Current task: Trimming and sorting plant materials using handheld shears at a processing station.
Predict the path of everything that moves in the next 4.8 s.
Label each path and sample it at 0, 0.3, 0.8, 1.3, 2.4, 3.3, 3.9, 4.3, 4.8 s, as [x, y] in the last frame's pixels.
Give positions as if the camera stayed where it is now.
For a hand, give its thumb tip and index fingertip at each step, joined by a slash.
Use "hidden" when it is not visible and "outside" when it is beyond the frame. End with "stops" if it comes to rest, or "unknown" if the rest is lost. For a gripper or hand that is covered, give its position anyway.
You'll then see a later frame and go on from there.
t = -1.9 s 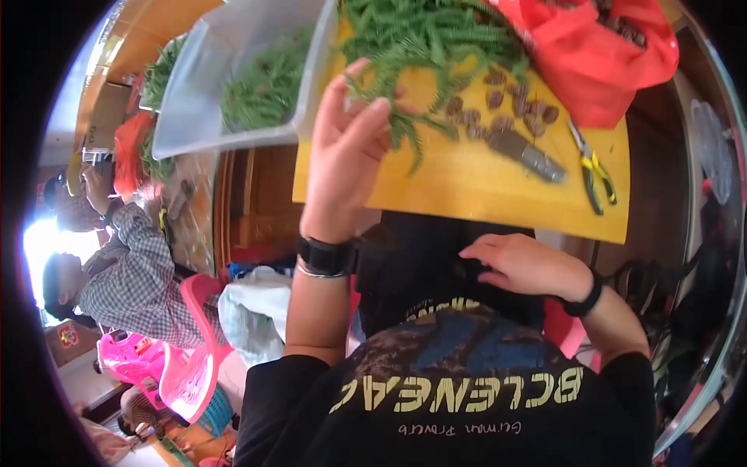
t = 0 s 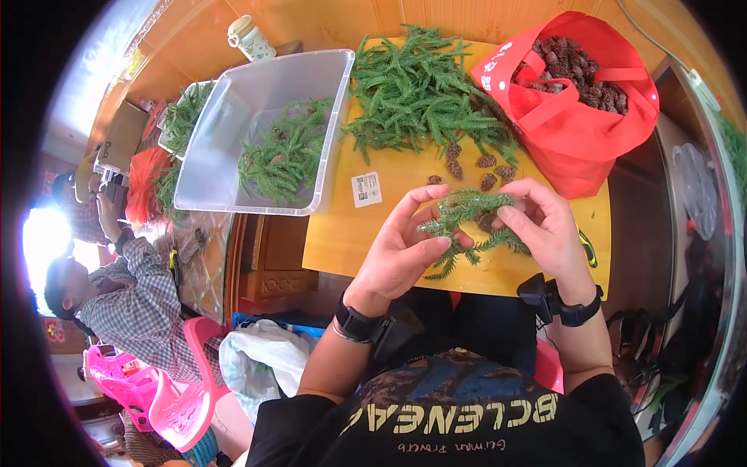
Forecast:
green pine sprig ring: [469, 224] [468, 221] [469, 219] [463, 232] [459, 260] [473, 251] [463, 256] [460, 263] [459, 267]
yellow and black pliers: [587, 248] [587, 248] [587, 248] [587, 248] [587, 248] [551, 264] [497, 245] [495, 250] [496, 257]
left hand: [447, 245]/[445, 187] [447, 238]/[443, 184] [450, 225]/[418, 187] [446, 231]/[423, 193] [447, 233]/[453, 222] [463, 238]/[456, 225] [463, 245]/[449, 236] [453, 254]/[455, 239] [448, 259]/[453, 245]
right hand: [500, 213]/[496, 198] [500, 211]/[508, 204] [492, 227]/[508, 222] [484, 241]/[478, 213] [529, 257]/[533, 215] [553, 315]/[539, 297] [499, 299]/[512, 274] [503, 287]/[522, 283] [508, 289]/[522, 278]

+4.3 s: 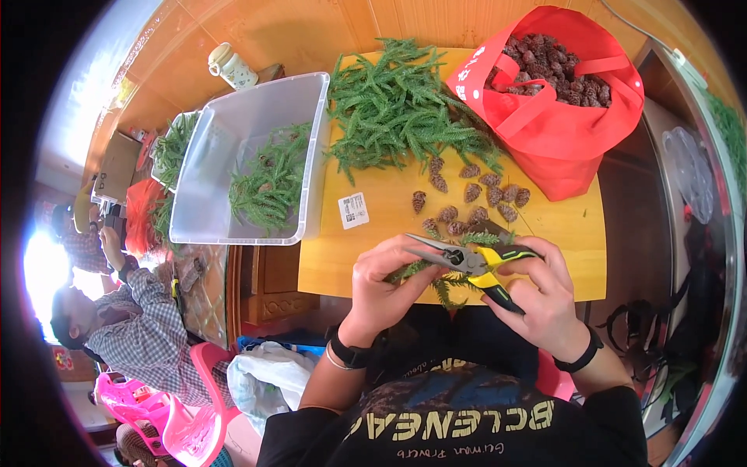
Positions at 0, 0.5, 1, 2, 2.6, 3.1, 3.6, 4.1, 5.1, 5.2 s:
green pine sprig ring: [446, 278] [446, 281] [447, 281] [436, 268] [450, 283] [450, 297] [446, 286] [455, 289] [383, 202] [383, 202]
yellow and black pliers: [479, 263] [480, 269] [472, 257] [574, 239] [563, 232] stops
left hand: [439, 269]/[439, 255] [435, 274]/[437, 261] [431, 268]/[436, 259] [420, 263]/[415, 221] [443, 280]/[426, 254] [446, 284]/[443, 266] [441, 276]/[441, 264] [440, 294]/[439, 276] [437, 242]/[443, 215] [438, 242]/[447, 222]
right hand: [494, 296]/[511, 291] [499, 298]/[511, 286] [497, 290]/[503, 275] [576, 270]/[586, 259] [497, 274]/[493, 241] [465, 261]/[456, 246] [467, 287]/[471, 264] [459, 285]/[474, 268] [535, 226]/[541, 226] [536, 226]/[542, 225]

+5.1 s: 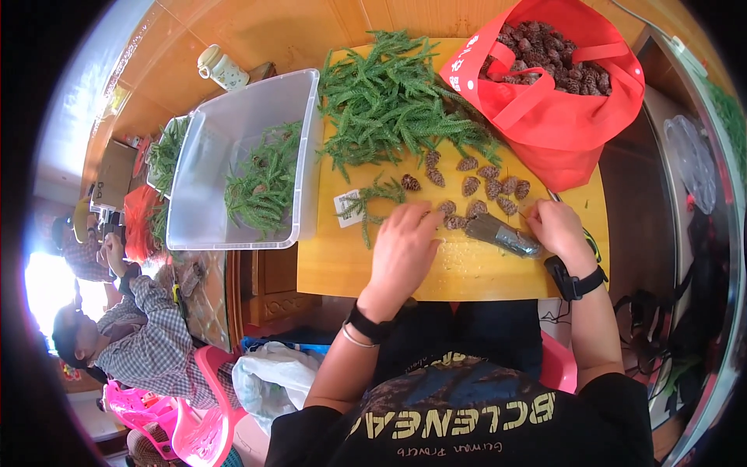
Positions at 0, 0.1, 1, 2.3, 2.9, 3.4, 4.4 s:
small brown pine cone: hidden hidden [450, 229] [454, 243] [447, 248] [445, 250] [452, 259]
thin brown wire: hidden hidden [471, 238] [468, 244] [470, 249] [464, 247] [437, 234]
left hand: [433, 239]/[438, 212] [434, 239]/[442, 219] [441, 240]/[436, 225] [459, 264]/[450, 227] [434, 244]/[443, 229] [431, 242]/[442, 232] [439, 244]/[450, 243]
right hand: [532, 219]/[538, 218] [533, 219]/[539, 218] [485, 246]/[487, 238] [479, 247]/[483, 243] [478, 254]/[487, 247] [478, 251]/[484, 249] [482, 256]/[486, 253]

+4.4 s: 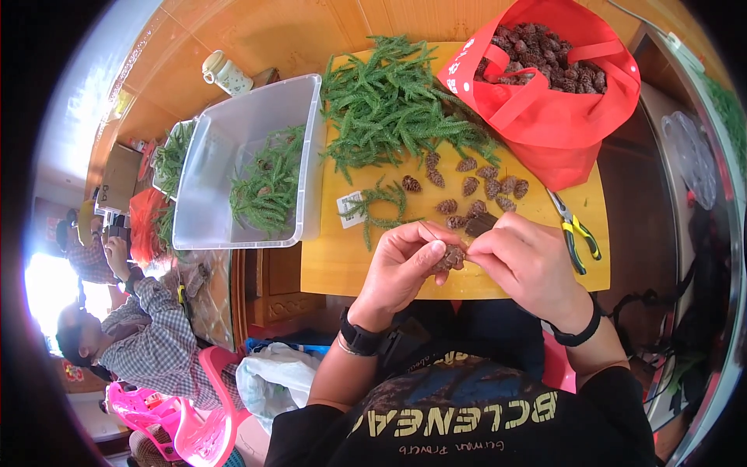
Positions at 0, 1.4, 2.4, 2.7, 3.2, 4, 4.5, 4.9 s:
small brown pine cone: [451, 258] [446, 250] [438, 233] [437, 238] [442, 245] [448, 251] stops
left hand: [437, 243]/[448, 242] [443, 248]/[448, 237] [424, 231]/[431, 217] [423, 235]/[431, 222] [428, 241]/[430, 230] [437, 243]/[437, 235] [439, 248]/[441, 241] [440, 249]/[441, 242]
right hand: [480, 255]/[483, 251] [477, 248]/[461, 221] [457, 235]/[458, 223] [460, 239]/[462, 231] [466, 237]/[469, 231] [460, 261]/[453, 234] [455, 251]/[460, 240] [455, 251]/[457, 243]

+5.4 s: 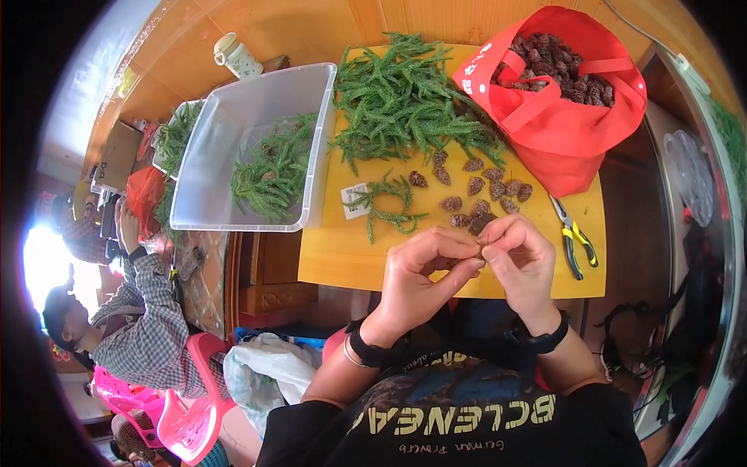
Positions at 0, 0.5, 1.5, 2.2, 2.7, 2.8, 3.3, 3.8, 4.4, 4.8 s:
yellow and black pliers: [570, 231] [570, 231] [573, 232] [552, 268] [527, 265] [524, 261] [524, 265] stops
small brown pine cone: [476, 262] [468, 254] [453, 243] [460, 242] [459, 243] [460, 243] [460, 244] [454, 240] stops
left hand: [472, 264]/[471, 255] [460, 252]/[457, 249] [441, 241]/[439, 231] [451, 239]/[449, 226] [447, 241]/[444, 228] [449, 243]/[445, 229] stops
right hand: [479, 255]/[486, 252] [480, 256]/[482, 249] [578, 253]/[586, 242] [560, 311]/[563, 296] [535, 308]/[540, 288] [535, 306]/[541, 287] [536, 298]/[541, 290] [529, 300]/[545, 297] [528, 300]/[542, 298] [529, 300]/[536, 295]

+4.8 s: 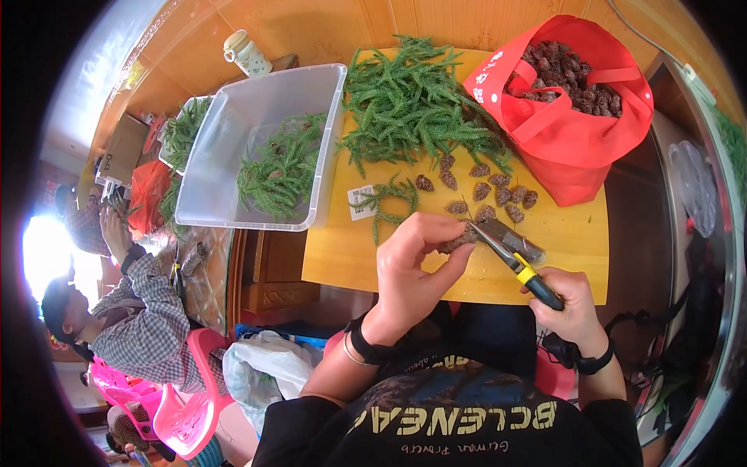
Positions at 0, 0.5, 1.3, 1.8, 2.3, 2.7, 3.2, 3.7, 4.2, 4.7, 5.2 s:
green pine sprig ring: [389, 202] [389, 202] [389, 202] [389, 200] [429, 207] [447, 212] [455, 234] [451, 241] [454, 248] [454, 250] [463, 263]
yellow and black pliers: [524, 272] [575, 244] stops
small brown pine cone: [458, 241] [452, 231] [482, 265] [500, 251] [486, 260] [474, 252] [476, 268] [475, 275] [476, 283] [492, 278] [482, 280]
thin brown wire: hidden hidden hidden hidden hidden [500, 235] [522, 241] stops
left hand: [461, 246]/[456, 230] [459, 242]/[446, 218] [477, 279]/[469, 246] [416, 238]/[404, 207] [400, 233]/[398, 209] [412, 244]/[426, 209] [455, 238]/[437, 202] [443, 234]/[427, 221] [464, 253]/[454, 235] [436, 244]/[436, 235] [454, 262]/[450, 257]
right hand: [533, 306]/[540, 302] [575, 280]/[578, 274] [487, 264]/[477, 238] [509, 247]/[497, 236] [500, 247]/[474, 237] [482, 244]/[461, 233] [478, 264]/[465, 253] [476, 277]/[467, 261] [470, 289]/[465, 274] [487, 285]/[480, 264] [478, 290]/[484, 264]

